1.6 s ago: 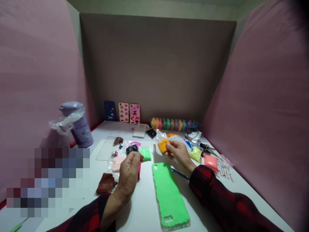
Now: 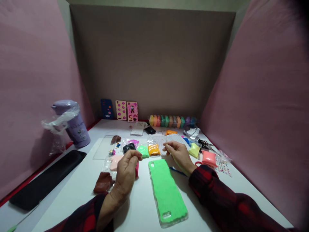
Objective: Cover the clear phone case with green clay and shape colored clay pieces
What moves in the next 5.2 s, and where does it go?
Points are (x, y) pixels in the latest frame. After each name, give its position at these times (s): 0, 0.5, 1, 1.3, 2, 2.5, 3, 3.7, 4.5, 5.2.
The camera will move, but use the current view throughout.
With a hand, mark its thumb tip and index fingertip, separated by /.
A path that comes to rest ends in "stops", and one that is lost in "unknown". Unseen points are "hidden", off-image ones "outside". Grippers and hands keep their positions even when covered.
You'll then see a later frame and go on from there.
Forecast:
blue sculpting tool: (179, 171) (179, 171) (179, 172) (187, 171) (190, 169) (190, 172) stops
left hand: (139, 156)/(141, 155) (152, 163)/(152, 169) outside/(181, 205) (175, 227)/(178, 207) (171, 212)/(174, 199) (170, 208)/(171, 199) (158, 185)/(163, 186) (148, 172)/(153, 173) (121, 153)/(120, 153) (113, 181)/(115, 164)
right hand: (165, 144)/(163, 145) (165, 146)/(163, 151) (177, 175)/(177, 170) (180, 164)/(181, 166) (189, 163)/(187, 161) (192, 159)/(189, 161) (169, 157)/(171, 162) (166, 170)/(164, 174) (163, 169)/(161, 174) (163, 170)/(161, 172)

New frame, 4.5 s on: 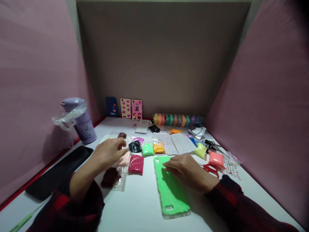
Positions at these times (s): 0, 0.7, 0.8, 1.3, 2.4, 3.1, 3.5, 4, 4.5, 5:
bag of brown clay: (111, 178) (111, 180) (111, 180) (113, 178) (157, 165) (159, 164) (157, 165) stops
left hand: (127, 150)/(125, 150) (119, 176)/(120, 161) (117, 177)/(119, 164) (123, 169)/(119, 169) (156, 149)/(157, 157) (161, 158)/(159, 158) (162, 160)/(159, 159) (158, 155)/(158, 160) (158, 158)/(157, 164) (160, 162)/(156, 157)
right hand: (168, 168)/(166, 172) (168, 168)/(166, 170) (168, 168)/(166, 171) (168, 167)/(165, 171) (167, 156)/(170, 165) (168, 154)/(169, 164) (167, 155)/(168, 162) (168, 154)/(168, 165) (164, 161)/(162, 161) (167, 158)/(168, 159)

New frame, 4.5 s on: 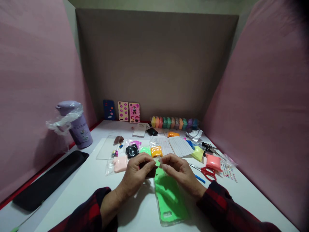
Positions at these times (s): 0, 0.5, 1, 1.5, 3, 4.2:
left hand: (156, 162)/(154, 168) (158, 166)/(154, 161) (159, 166)/(156, 162) (155, 162)/(151, 156) (157, 164)/(154, 163) (155, 162)/(154, 162)
right hand: (161, 165)/(160, 165) (165, 162)/(166, 163) (160, 168)/(156, 163) (160, 167)/(157, 161) (159, 171)/(153, 164) (158, 170)/(154, 165)

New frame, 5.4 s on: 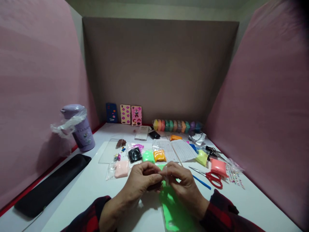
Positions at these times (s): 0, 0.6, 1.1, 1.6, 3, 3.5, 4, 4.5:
bag of brown clay: (155, 184) (151, 178) (150, 188) (152, 188) (156, 190) (154, 188) stops
left hand: (165, 176)/(158, 172) (159, 167)/(153, 164) (158, 169)/(156, 175) (158, 167)/(156, 172) (160, 173)/(157, 176) (159, 171)/(156, 173) (161, 175)/(158, 176) (160, 172)/(157, 174)
right hand: (166, 176)/(161, 180) (162, 169)/(164, 177) (162, 176)/(166, 184) (162, 174)/(165, 183) (161, 174)/(164, 180) (160, 176)/(164, 182) (163, 169)/(165, 178) (163, 170)/(163, 174)

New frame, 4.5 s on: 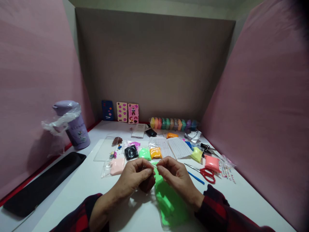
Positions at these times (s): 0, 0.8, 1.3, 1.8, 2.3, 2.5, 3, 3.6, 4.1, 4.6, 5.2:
right hand: (158, 166)/(159, 170) (158, 169)/(160, 176) (156, 171)/(159, 177) (157, 170)/(159, 176) (156, 170)/(159, 177) (157, 171)/(159, 178) (157, 170)/(159, 177) (158, 170)/(156, 174) (158, 170)/(157, 175) (158, 171)/(159, 178) (158, 171)/(160, 177)

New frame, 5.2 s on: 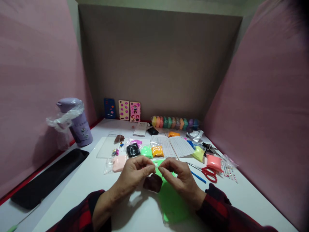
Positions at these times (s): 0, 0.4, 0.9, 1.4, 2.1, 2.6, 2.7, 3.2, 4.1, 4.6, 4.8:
bag of brown clay: (153, 183) (153, 184) (154, 181) (154, 181) (132, 149) stops
bag of crimson clay: hidden hidden hidden hidden (140, 171) (141, 171) (142, 169) (143, 164) (146, 166) stops
left hand: (156, 166)/(153, 169) (155, 164)/(151, 169) (154, 163)/(152, 168) (156, 166)/(155, 172) (143, 156)/(139, 159) (142, 175)/(146, 170) (141, 169)/(146, 170) (150, 163)/(148, 163) (147, 175)/(150, 153) stops
right hand: (160, 169)/(162, 175) (161, 168)/(164, 175) (162, 164)/(166, 172) (162, 163)/(164, 172) (164, 160)/(163, 165) (162, 164)/(162, 172) (162, 165)/(162, 173) (155, 166)/(158, 175) (154, 160)/(158, 170) (155, 162)/(157, 169) (154, 163)/(157, 170)

